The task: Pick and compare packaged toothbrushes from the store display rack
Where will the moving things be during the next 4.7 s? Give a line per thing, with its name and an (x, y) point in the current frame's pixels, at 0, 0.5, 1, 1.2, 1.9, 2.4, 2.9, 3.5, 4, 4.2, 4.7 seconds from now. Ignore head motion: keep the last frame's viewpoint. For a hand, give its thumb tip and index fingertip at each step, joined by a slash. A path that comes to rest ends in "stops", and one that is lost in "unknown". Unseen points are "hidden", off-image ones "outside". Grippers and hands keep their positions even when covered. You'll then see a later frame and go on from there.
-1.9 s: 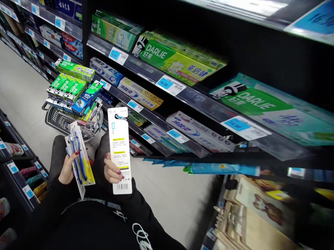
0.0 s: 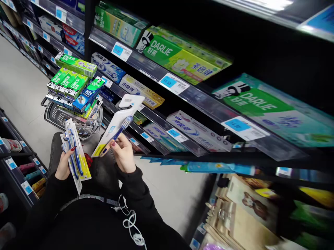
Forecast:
blue toothbrush in white and yellow pack: (118, 127) (80, 127) hidden hidden hidden hidden hidden hidden hidden hidden hidden
blue toothbrush in white and yellow pack: hidden hidden hidden hidden hidden hidden (97, 160) (95, 158) (95, 159) (101, 160) (109, 151)
blue toothbrush in white and yellow pack: hidden hidden hidden hidden hidden hidden hidden hidden hidden (88, 147) (85, 155)
pink toothbrush in white and yellow pack: (75, 156) (49, 155) (54, 156) (55, 155) (49, 159) (75, 151) hidden hidden hidden hidden hidden
left hand: (73, 148)/(73, 145) (46, 147)/(48, 143) (49, 148)/(50, 146) (51, 147)/(52, 144) (46, 151)/(48, 147) (78, 146)/(74, 142) (96, 149)/(96, 143) (98, 151)/(94, 144) (89, 149)/(94, 146) (90, 151)/(91, 147) (84, 154)/(87, 144)
right hand: (110, 140)/(111, 138) (80, 132)/(81, 133) unknown

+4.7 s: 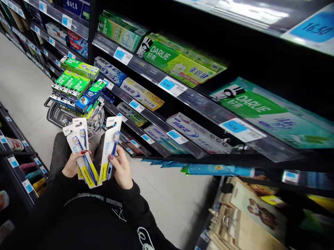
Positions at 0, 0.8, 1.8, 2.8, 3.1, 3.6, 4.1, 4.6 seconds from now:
blue toothbrush in white and yellow pack: (110, 149) (111, 145) (72, 121) hidden hidden hidden hidden hidden
blue toothbrush in white and yellow pack: (86, 153) (77, 150) (47, 150) (113, 148) (134, 150) (135, 148) (134, 143) (137, 143)
dark blue toothbrush in white and yellow pack: hidden hidden hidden (94, 156) (88, 156) (87, 155) (86, 155) (84, 154)
left hand: (85, 151)/(89, 143) (76, 149)/(79, 142) (44, 148)/(47, 142) (98, 153)/(100, 149) (91, 154)/(96, 148) (89, 154)/(94, 149) (89, 153)/(95, 147) (87, 152)/(92, 146)
right hand: (112, 154)/(109, 146) (111, 150)/(111, 148) (65, 126)/(65, 127) (112, 159)/(112, 156) (129, 160)/(122, 161) (130, 158)/(124, 160) (127, 148)/(124, 148) (130, 152)/(123, 155)

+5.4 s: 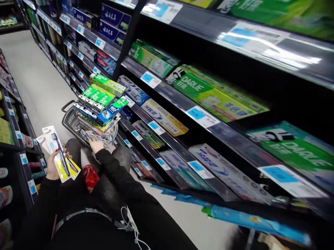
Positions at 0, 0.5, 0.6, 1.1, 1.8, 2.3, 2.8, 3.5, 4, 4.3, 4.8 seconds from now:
dark blue toothbrush in white and yellow pack: (57, 154) (66, 153) (74, 152) (107, 152) (118, 153) (150, 166) (119, 162) (82, 124) hidden hidden hidden
pink toothbrush in white and yellow pack: hidden hidden hidden (97, 154) (108, 171) (101, 168) (85, 161) (61, 159) (82, 152) (121, 153) (150, 153)
left hand: (59, 151)/(63, 146) (70, 151)/(72, 145) (76, 150)/(78, 145) (110, 159)/(110, 153) (117, 166)/(117, 157) (106, 158)/(111, 153) (88, 151)/(92, 146) (60, 148)/(64, 143) (84, 144)/(83, 141) (87, 147)/(85, 140) (76, 158)/(66, 150)
right hand: (92, 142)/(90, 140) (88, 154)/(87, 153) (89, 161)/(88, 161) (102, 173)/(111, 161) (119, 169)/(122, 161) (146, 167)/(126, 160) (125, 171)/(124, 156) (77, 128)/(77, 129) (86, 173)/(90, 154) (127, 166)/(114, 161) (154, 174)/(139, 161)

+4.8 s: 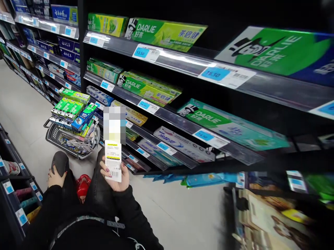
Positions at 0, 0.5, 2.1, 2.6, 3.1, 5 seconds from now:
pink toothbrush in white and yellow pack: (113, 146) (104, 145) hidden hidden hidden hidden
right hand: (118, 161)/(108, 155) (110, 161)/(111, 150) unknown

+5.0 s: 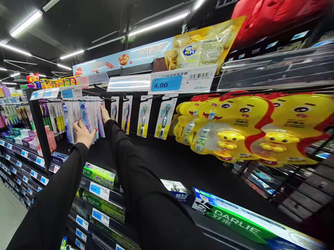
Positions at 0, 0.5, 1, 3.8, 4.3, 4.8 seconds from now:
bunch of pastel toothbrush packs: (90, 119) (90, 120) (86, 124) (90, 126) stops
left hand: (95, 129)/(81, 120) (95, 127)/(81, 119) (91, 126)/(75, 119) (90, 120)/(85, 115) (88, 121)/(83, 116) (88, 120)/(83, 115)

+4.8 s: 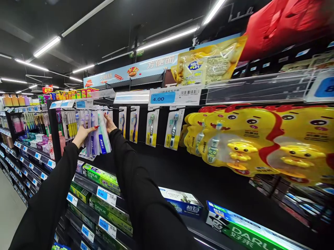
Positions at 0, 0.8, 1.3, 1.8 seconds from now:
right hand: (103, 113)/(99, 114) (101, 115)/(94, 118) (102, 117)/(103, 118) (104, 119)/(97, 123)

